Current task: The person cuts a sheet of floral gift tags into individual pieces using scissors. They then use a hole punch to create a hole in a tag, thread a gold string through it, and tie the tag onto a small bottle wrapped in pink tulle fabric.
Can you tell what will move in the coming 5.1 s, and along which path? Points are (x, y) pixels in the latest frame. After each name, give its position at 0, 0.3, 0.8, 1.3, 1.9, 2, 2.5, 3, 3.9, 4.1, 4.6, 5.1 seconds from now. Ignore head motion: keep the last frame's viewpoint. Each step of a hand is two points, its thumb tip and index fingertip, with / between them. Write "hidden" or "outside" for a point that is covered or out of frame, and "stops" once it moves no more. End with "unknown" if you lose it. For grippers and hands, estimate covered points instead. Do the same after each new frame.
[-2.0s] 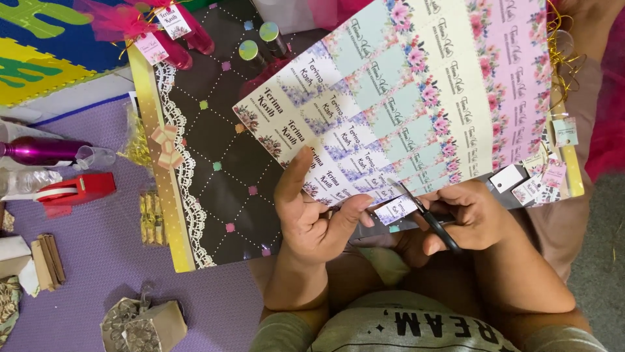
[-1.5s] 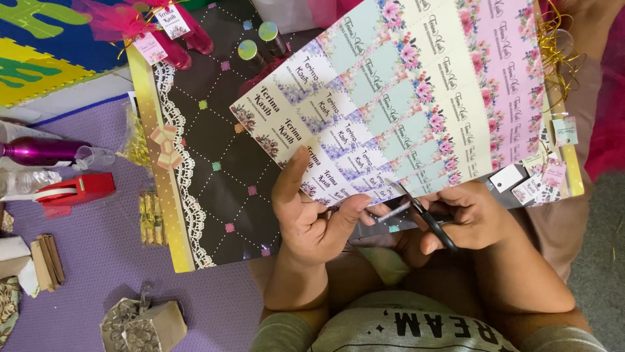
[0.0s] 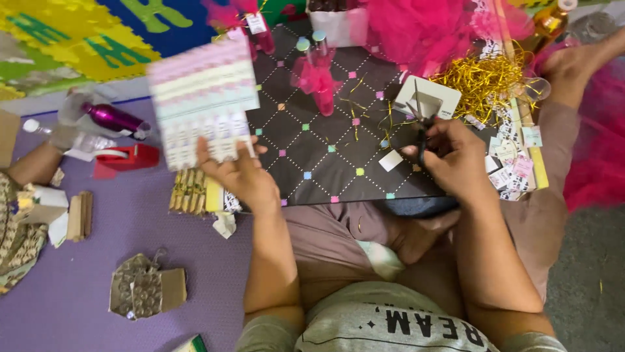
sheet of floral gift tags: (205, 103) (228, 110) (225, 120) (230, 120) (239, 106) stops
scissors with black and pink handles: (423, 124) (440, 135) (439, 130) (434, 118) (436, 112) (434, 114) (424, 124) (399, 137) (383, 146) stops
small white and purple floral gift tag: (391, 160) (391, 160) (391, 160) (391, 160) (391, 160) (395, 151) (399, 142) (429, 55) (429, 63) (431, 66) (444, 72) (442, 58)
light grey hole punch: (428, 99) (428, 99) (428, 99) (428, 99) (428, 99) (428, 99) (428, 99) (428, 99) (425, 88) (428, 88) (445, 83) (469, 86)
left hand: (237, 141)/(195, 140) (246, 141)/(220, 131) (258, 148)/(221, 138) (278, 154)/(248, 137) (387, 164)/(387, 139) (394, 163)/(396, 142) (389, 152)/(394, 141) (417, 68)/(420, 49) (419, 81)/(413, 77) (418, 82)/(412, 80) (431, 88)/(424, 87) (431, 75)/(429, 71)
right hand: (407, 151)/(429, 138) (445, 173)/(453, 149) (457, 159)/(466, 155) (447, 146)/(460, 144) (452, 141)/(459, 135) (449, 141)/(456, 136) (442, 147)/(448, 139) (430, 148)/(426, 146) (425, 100)/(448, 90) (431, 100)/(454, 97) (437, 110)/(460, 97) (474, 106)/(478, 68)

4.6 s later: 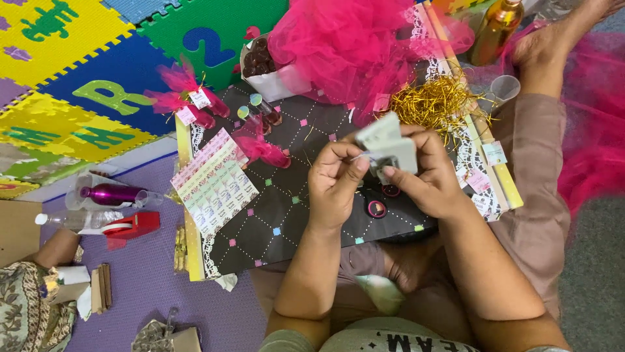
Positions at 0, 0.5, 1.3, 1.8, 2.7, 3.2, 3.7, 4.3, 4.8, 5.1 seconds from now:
small white and purple floral gift tag: (365, 156) (357, 155) (367, 183) (372, 185) (375, 191) (374, 192) (372, 191) stops
light grey hole punch: (387, 147) (407, 152) (397, 177) (397, 179) (399, 182) (401, 182) (399, 180) stops
left hand: (365, 162)/(360, 161) (356, 157)/(354, 153) (362, 181)/(355, 169) (360, 184)/(351, 173) (356, 192)/(356, 175) (357, 192)/(355, 175) (358, 189)/(354, 173) stops
right hand: (385, 174)/(405, 158) (411, 177)/(415, 129) (384, 207)/(408, 151) (381, 202)/(411, 154) (397, 195)/(412, 165) (394, 201)/(412, 166) (397, 196)/(411, 167) (389, 199)/(408, 164) (395, 193)/(407, 163) (392, 192)/(408, 162)

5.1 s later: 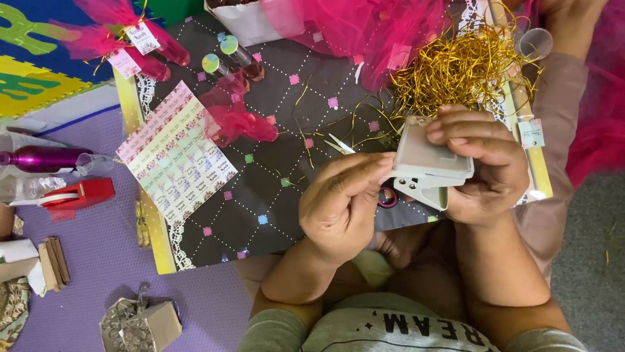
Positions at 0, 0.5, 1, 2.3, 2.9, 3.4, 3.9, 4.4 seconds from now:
light grey hole punch: (431, 163) (431, 162) (428, 163) (431, 165) (433, 166) (433, 172) (429, 180) (430, 180)
left hand: (382, 175)/(384, 162) (385, 175)/(383, 164) (382, 172)/(380, 161) (385, 177)/(381, 169) (387, 180)/(386, 172) (432, 219)/(407, 158) (429, 210)/(414, 174) (429, 203)/(414, 169)
right hand: (423, 179)/(456, 144) (424, 177)/(456, 148) (415, 183)/(450, 145) (410, 200)/(451, 148) (413, 199)/(454, 154) (429, 184)/(452, 168) (426, 185)/(448, 171) (423, 182)/(445, 166)

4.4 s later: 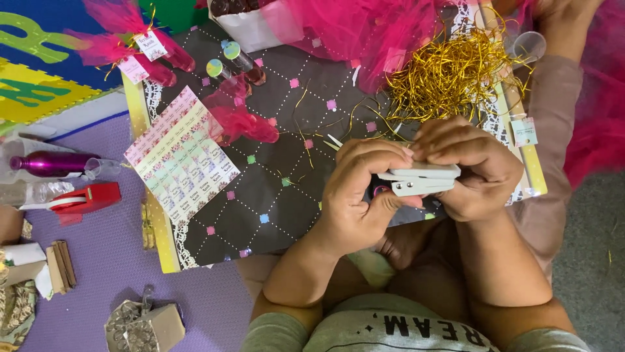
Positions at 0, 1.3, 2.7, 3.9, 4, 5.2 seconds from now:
small white and purple floral gift tag: hidden (352, 143) (339, 151) (281, 164) (285, 165) (274, 178)
light grey hole punch: (423, 176) (401, 138) (381, 140) (419, 120) stops
left hand: (421, 197)/(406, 165) (346, 155)/(342, 140) (329, 161)/(331, 153) (242, 139)/(234, 119) (255, 134)/(252, 126) (264, 143)/(260, 136)
right hand: (417, 179)/(437, 163) (393, 155)/(402, 121) (372, 161)/(374, 153) (289, 164)/(280, 155) (287, 166)/(277, 151) (281, 189)/(294, 181)

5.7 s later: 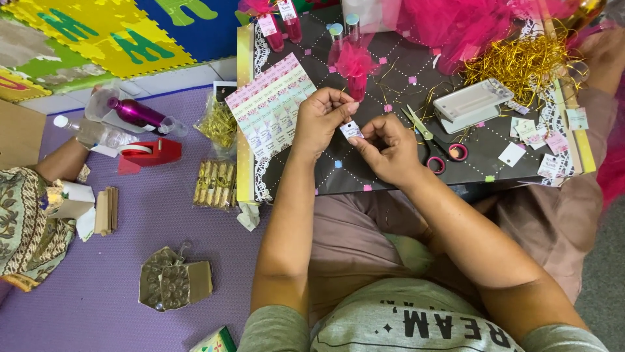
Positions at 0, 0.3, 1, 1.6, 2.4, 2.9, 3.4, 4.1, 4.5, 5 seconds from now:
small white and purple floral gift tag: (352, 131) (351, 133) (352, 133) (355, 127) (360, 123) (363, 130) (349, 108) (343, 85) stops
piece of gold string: (345, 110) (345, 111) (348, 111) (352, 110) (360, 117) (365, 122) (373, 123) (360, 122) (353, 117) (352, 120)
left hand: (356, 105)/(351, 100) (355, 105)/(350, 99) (356, 105)/(351, 100) (357, 104)/(356, 100) (358, 121)/(358, 101) (362, 127)/(361, 105) (347, 104)/(338, 85) (342, 82)/(329, 72) (344, 88)/(338, 92) (340, 87)/(345, 93)
right hand: (353, 140)/(365, 134) (353, 143)/(366, 133) (352, 142)/(365, 129) (357, 133)/(368, 122) (365, 125)/(376, 108) (371, 119)/(368, 121) (394, 125)/(391, 128) (377, 134)/(373, 136) stops

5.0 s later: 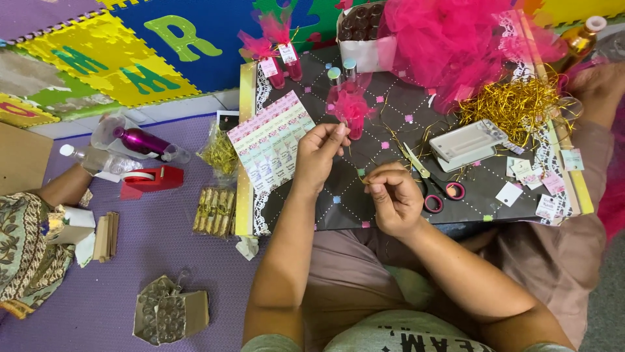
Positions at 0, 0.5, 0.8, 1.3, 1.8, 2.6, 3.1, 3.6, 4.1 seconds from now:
small white and purple floral gift tag: (344, 127) (348, 128) (348, 127) (355, 128) (354, 128) hidden hidden (358, 126) (357, 127)
piece of gold string: (353, 161) (355, 162) (355, 161) (359, 158) (364, 138) (355, 130) (357, 129) (375, 117) (371, 118)
left hand: (341, 127)/(347, 131) (350, 136)/(349, 130) (354, 139)/(350, 129) (355, 137)/(354, 131) (353, 135)/(356, 131) (350, 131)/(355, 128) (353, 131)/(356, 129) stops
right hand: (375, 182)/(370, 183) (369, 184)/(365, 184) (367, 184)/(364, 184) (368, 179)/(364, 180) (380, 130)/(375, 126) (358, 133)/(355, 127) (361, 131)/(360, 129) (383, 129)/(383, 117) (374, 126)/(375, 125)

